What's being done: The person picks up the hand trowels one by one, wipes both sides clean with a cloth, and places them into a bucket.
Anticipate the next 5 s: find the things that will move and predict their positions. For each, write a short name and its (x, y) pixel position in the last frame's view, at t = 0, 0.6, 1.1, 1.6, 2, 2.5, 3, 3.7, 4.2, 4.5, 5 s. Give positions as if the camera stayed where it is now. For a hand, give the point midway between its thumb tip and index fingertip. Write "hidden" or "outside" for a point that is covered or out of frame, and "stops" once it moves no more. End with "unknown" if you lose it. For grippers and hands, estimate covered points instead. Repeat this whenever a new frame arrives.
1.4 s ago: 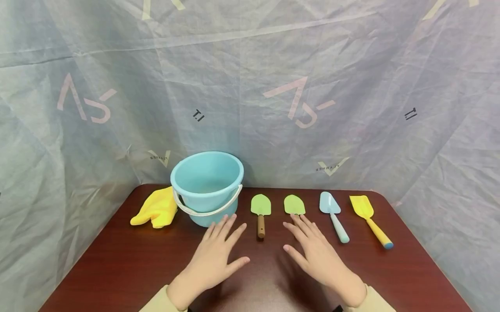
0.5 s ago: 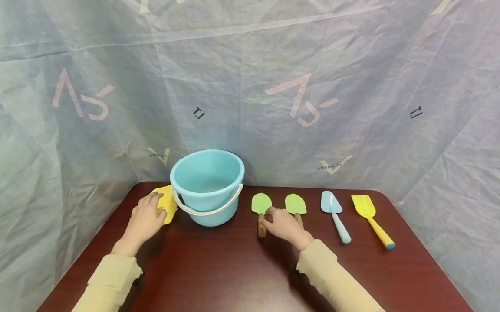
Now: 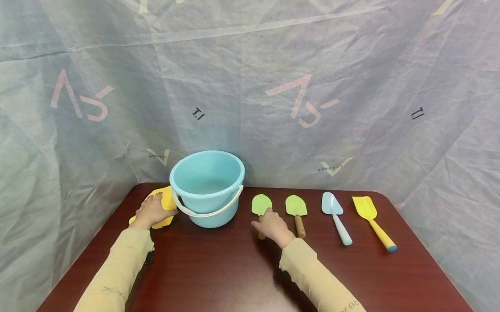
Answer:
yellow cloth with black trim: (160, 206) (159, 205) (159, 204) (162, 200) (160, 198) (157, 194) (154, 192) (157, 182) (182, 184) (199, 184) (232, 209)
green trowel with wooden handle: (262, 213) (262, 214) (265, 214) (270, 213) (273, 211) (280, 207) (288, 202) (292, 202) (289, 211) (289, 217) (288, 238)
left hand: (168, 203) (169, 206) (164, 205) (161, 201) (156, 201) (151, 199) (149, 197) (155, 188) (177, 189) (194, 194) (227, 211)
right hand: (262, 218) (260, 227) (267, 221) (274, 215) (275, 219) (285, 216) (295, 212) (306, 212) (307, 223) (305, 230) (307, 249)

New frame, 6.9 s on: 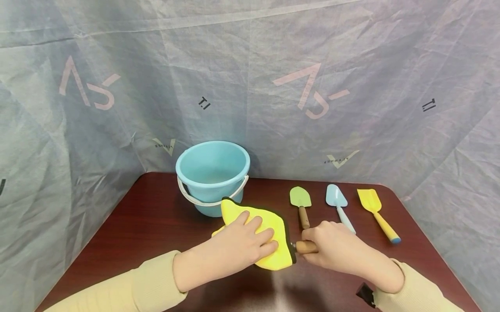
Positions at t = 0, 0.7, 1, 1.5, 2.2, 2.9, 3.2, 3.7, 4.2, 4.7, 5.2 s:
yellow cloth with black trim: (258, 236) (248, 236) (238, 234) (226, 235) (207, 228) (233, 216) (254, 221) (277, 229) (278, 237) (275, 241) (270, 243)
green trowel with wooden handle: (286, 246) (290, 248) (293, 248) (298, 249) (304, 242) (303, 241) (302, 242) (306, 243) (308, 245) (306, 247) (302, 248)
left hand: (262, 245) (251, 244) (241, 242) (228, 242) (212, 234) (237, 219) (259, 222) (282, 237) (282, 246) (280, 251) (274, 251)
right hand: (313, 253) (316, 253) (321, 254) (327, 256) (330, 252) (328, 252) (328, 251) (327, 249) (327, 251) (324, 253) (323, 254)

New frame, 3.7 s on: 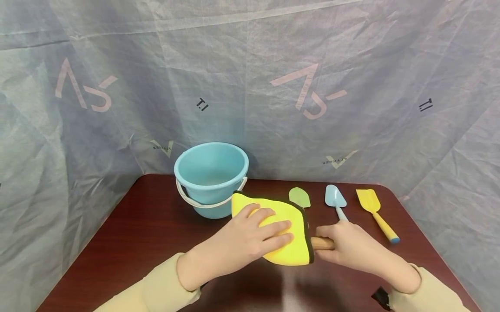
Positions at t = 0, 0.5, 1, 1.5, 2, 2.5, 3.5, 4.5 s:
yellow cloth with black trim: (276, 229) (277, 237) (274, 241) (269, 243) (263, 242) (256, 241) (238, 243) (215, 239)
left hand: (281, 237) (281, 246) (279, 251) (273, 251) (265, 251) (258, 250) (242, 250) (216, 245)

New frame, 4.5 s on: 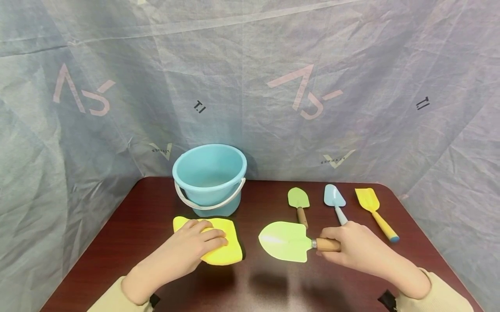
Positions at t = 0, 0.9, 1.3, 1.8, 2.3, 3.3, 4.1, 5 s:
yellow cloth with black trim: (213, 240) (205, 211) (220, 207) (244, 211) (265, 224) (268, 235) (257, 235) (238, 235)
left hand: (215, 246) (207, 217) (220, 212) (247, 216) (267, 229) (273, 246) (261, 245) (241, 243)

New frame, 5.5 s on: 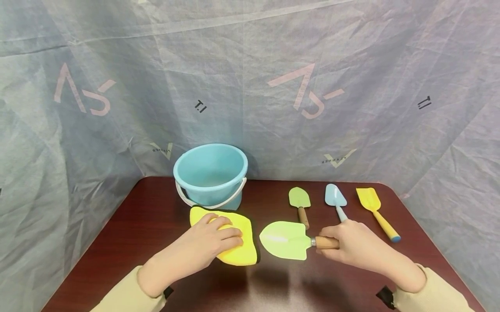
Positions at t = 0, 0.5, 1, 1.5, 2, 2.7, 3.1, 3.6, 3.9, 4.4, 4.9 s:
yellow cloth with black trim: (227, 236) (213, 235) (220, 235) (230, 238) (245, 241) (268, 248) (273, 249) (272, 247) (269, 247) (257, 247) (242, 245)
green trowel with wooden handle: (302, 242) (304, 237) (302, 229) (300, 227) (297, 226) (293, 230) (292, 231) (292, 232) (291, 232) (293, 234) (294, 235)
left hand: (231, 243) (215, 241) (220, 238) (233, 231) (245, 224) (266, 226) (268, 233) (270, 228) (268, 228) (256, 231) (242, 230)
right hand: (324, 251) (325, 248) (327, 242) (326, 239) (323, 238) (318, 241) stops

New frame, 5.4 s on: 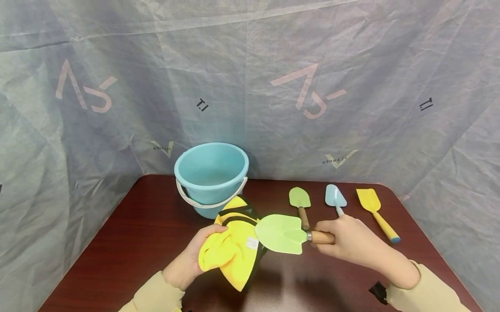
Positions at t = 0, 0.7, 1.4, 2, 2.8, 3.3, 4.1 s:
yellow cloth with black trim: (232, 244) (212, 241) (205, 245) (229, 251) (255, 259) (270, 259) (274, 246)
left hand: (231, 230) (207, 230) (203, 233) (227, 237) (257, 243) (270, 240) (270, 227)

